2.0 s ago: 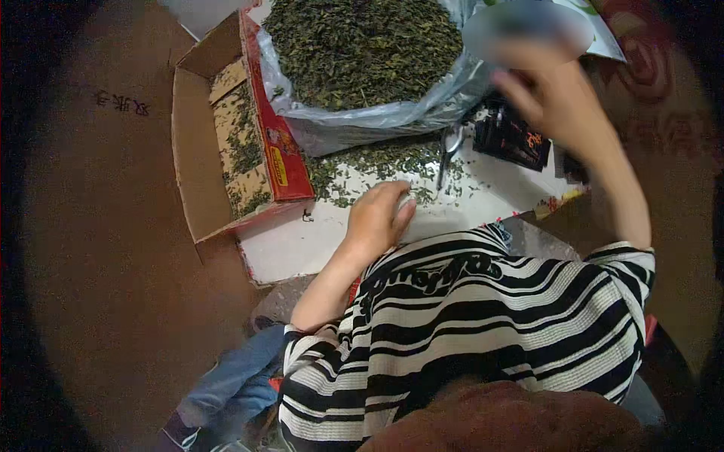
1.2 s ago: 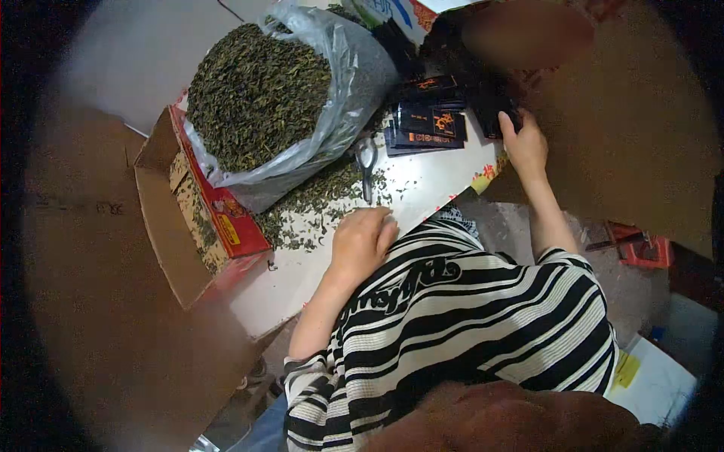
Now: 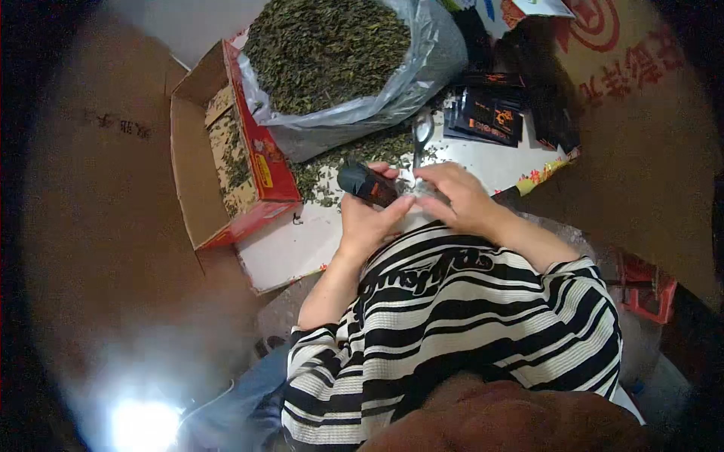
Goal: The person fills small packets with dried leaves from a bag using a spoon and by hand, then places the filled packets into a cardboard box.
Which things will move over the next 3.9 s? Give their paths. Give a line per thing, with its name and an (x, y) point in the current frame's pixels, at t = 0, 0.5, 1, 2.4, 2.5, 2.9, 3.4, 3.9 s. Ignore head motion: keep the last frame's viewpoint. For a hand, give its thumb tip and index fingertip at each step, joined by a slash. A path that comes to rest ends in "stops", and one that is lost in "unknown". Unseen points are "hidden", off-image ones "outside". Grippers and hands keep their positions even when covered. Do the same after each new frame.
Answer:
metal spoon: (421, 138) (423, 144) (416, 133) (378, 77) (374, 76) (386, 77) (378, 85) (365, 118)
black packet with orange print: (369, 185) (367, 180) (364, 173) (339, 139) (337, 136) (343, 124) (345, 126) (361, 137)
left hand: (411, 199)/(387, 165) (387, 186)/(359, 162) (382, 179)/(355, 156) (359, 155)/(322, 130) (358, 152)/(321, 127) (363, 141)/(325, 117) (365, 146)/(328, 119) (377, 158)/(341, 129)
right hand: (423, 205)/(416, 170) (424, 173)/(419, 161) (423, 156)/(412, 134) (358, 65)/(371, 63) (364, 63)/(376, 63) (390, 54)/(394, 62) (388, 66)/(398, 75) (394, 125)/(383, 122)

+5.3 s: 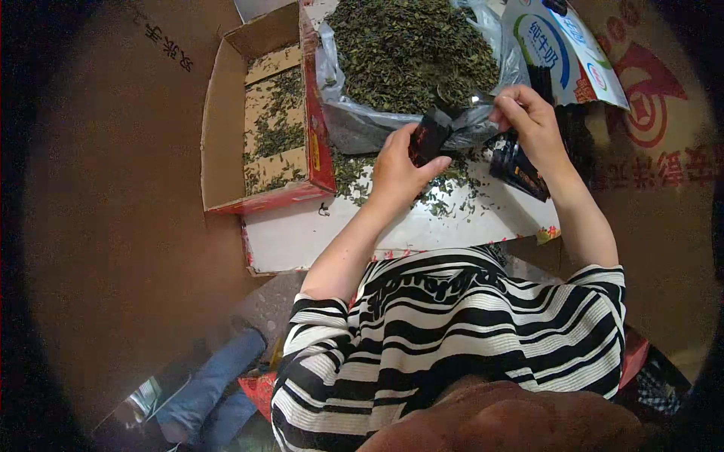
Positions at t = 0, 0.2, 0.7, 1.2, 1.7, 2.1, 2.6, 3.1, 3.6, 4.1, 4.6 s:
metal spoon: (469, 102) (467, 109) (462, 128) (473, 108) (467, 101) (462, 106) (460, 140) (440, 162) (470, 158) (473, 188) (470, 187)
black packet with orange print: (430, 137) (430, 137) (432, 140) (421, 147) (424, 144) (426, 143) (429, 148) (426, 169) (416, 177) (343, 116) (262, 11)
left hand: (445, 162)/(417, 128) (445, 160)/(414, 126) (443, 162)/(413, 128) (436, 162)/(407, 129) (441, 166)/(409, 130) (445, 165)/(411, 129) (439, 168)/(410, 134) (440, 178)/(417, 144) (425, 191)/(408, 157) (379, 145)/(337, 104) (282, 20)/(254, 17)
right hand: (501, 99)/(496, 105) (500, 109)/(497, 113) (499, 149)/(488, 142) (491, 105)/(496, 109) (491, 94)/(484, 100) (489, 128)/(489, 125) (491, 162)/(483, 152) (467, 195)/(458, 180) (507, 190)/(505, 182) (489, 207)/(488, 204) (486, 208)/(485, 201)

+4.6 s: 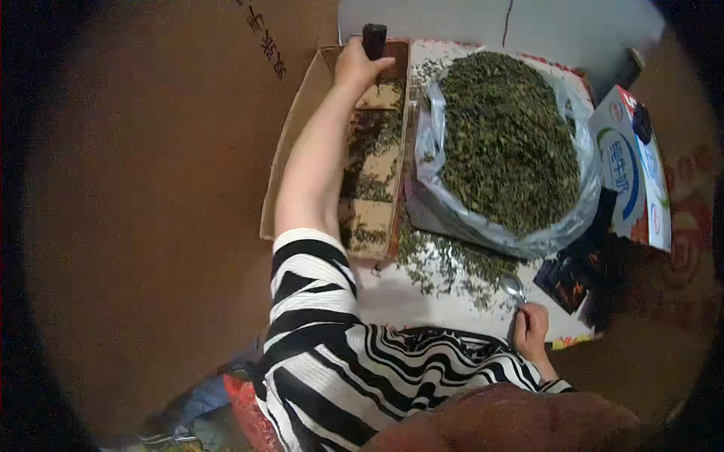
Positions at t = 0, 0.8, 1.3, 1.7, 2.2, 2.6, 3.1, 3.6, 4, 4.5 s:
metal spoon: (515, 292) (514, 288) (516, 292) (514, 308) (519, 307) (520, 305) (513, 305) (506, 306) (499, 306) (524, 248)
black packet with orange print: (373, 42) (397, 62) (426, 64) hidden hidden hidden hidden hidden hidden hidden
black packet with orange print: (565, 281) (565, 281) (565, 281) (565, 281) (570, 288) (562, 293) (519, 298) (500, 287) (467, 271) (467, 274)
left hand: (393, 61)/(363, 44) (405, 82)/(389, 65) (420, 55)/(406, 27) (546, 307)/(559, 296) (568, 283)/(573, 275) (549, 292)/(569, 278) (505, 305)/(539, 285) (503, 330)/(514, 268) (498, 312)/(493, 259) (480, 301)/(479, 259)
right hand: (522, 314)/(523, 308) (516, 315)/(521, 304) (521, 315)/(524, 309) (520, 320)/(521, 315) (519, 320)/(521, 315) (522, 320)/(523, 315) (535, 309)/(523, 306) (528, 305)/(517, 299) (522, 314)/(514, 310) (549, 250)/(541, 249)

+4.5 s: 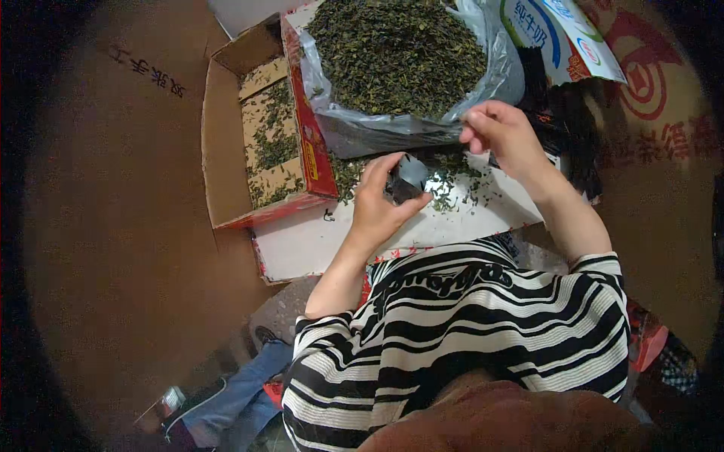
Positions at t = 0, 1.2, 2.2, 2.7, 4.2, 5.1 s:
metal spoon: (442, 124) (449, 102) (442, 135) (441, 93) hidden hidden
black packet with orange print: (406, 179) (418, 152) (432, 155) (427, 160) (425, 158) (421, 162)
left hand: (425, 198)/(400, 154) (434, 173)/(403, 136) (432, 177)/(406, 143) (438, 177)/(409, 142) (436, 174)/(409, 141) (434, 176)/(405, 145)
right hand: (469, 115)/(463, 119) (476, 102)/(474, 100) (480, 153)/(465, 143) (460, 86)/(463, 82) (488, 142)/(469, 130) (501, 150)/(486, 133)

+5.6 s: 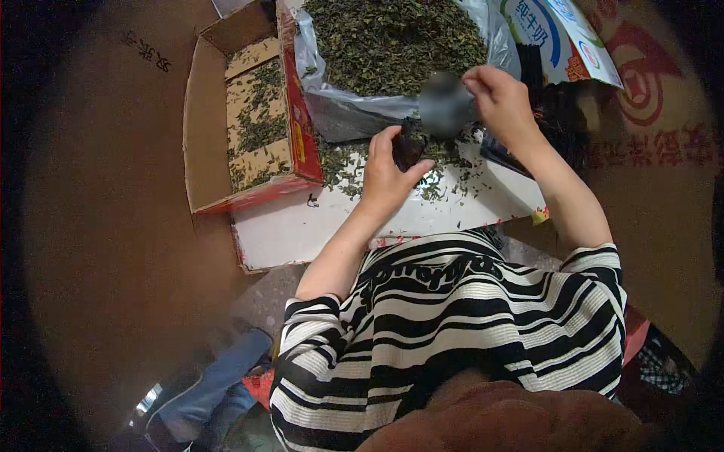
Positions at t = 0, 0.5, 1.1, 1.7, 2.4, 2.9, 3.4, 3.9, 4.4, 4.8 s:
metal spoon: hidden (457, 100) (439, 133) (478, 193) (480, 170) stops
black packet with orange print: (409, 145) (409, 140) (415, 150) (388, 161) (367, 170) (363, 163) (354, 162) (319, 158) (326, 154) (345, 159)
left hand: (428, 164)/(396, 129) (430, 161)/(398, 124) (428, 168)/(400, 131) (413, 177)/(386, 142) (399, 185)/(366, 149) (391, 182)/(360, 145) (378, 179)/(349, 147) (355, 178)/(321, 139) (354, 173)/(328, 140) (371, 181)/(343, 146)
right hand: (468, 84)/(465, 75) (491, 101)/(485, 97) (483, 155)/(471, 144) (502, 200)/(498, 200) (467, 223)/(468, 196) (410, 209)/(406, 181) (387, 225)/(377, 199) (328, 274)/(307, 254) (341, 229)/(331, 213) (417, 223)/(406, 211)

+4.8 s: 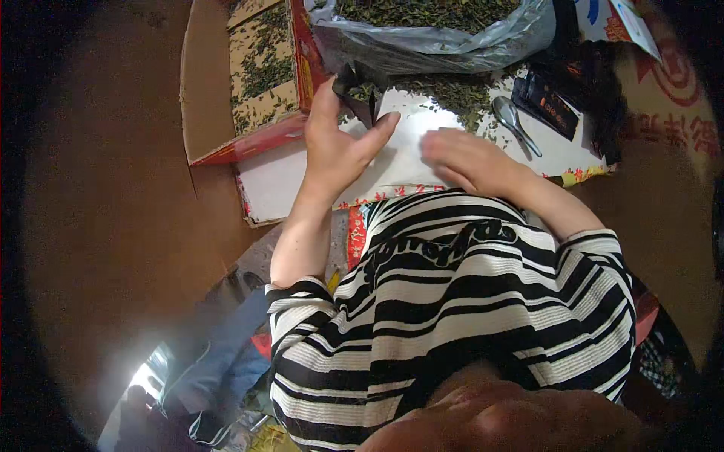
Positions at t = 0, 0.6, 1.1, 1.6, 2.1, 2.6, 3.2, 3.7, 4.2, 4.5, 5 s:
black packet with orange print: (360, 93) (423, 123) (422, 131) outside outside outside outside outside hidden hidden hidden
left hand: (390, 117)/(358, 78) (436, 149)/(413, 108) (437, 150)/(416, 110) (295, 4)/outside outside outside outside outside outside (504, 112)/(530, 71) (518, 145)/(537, 109)
right hand: (442, 170)/(429, 155) (459, 144)/(451, 129) (483, 151)/(476, 140) (487, 153)/(482, 143) (487, 154)/(482, 140) (484, 160)/(480, 140) (482, 156)/(479, 137) (489, 160)/(481, 149) (592, 143)/(598, 132) (611, 137)/(629, 142) (601, 131)/(613, 137)

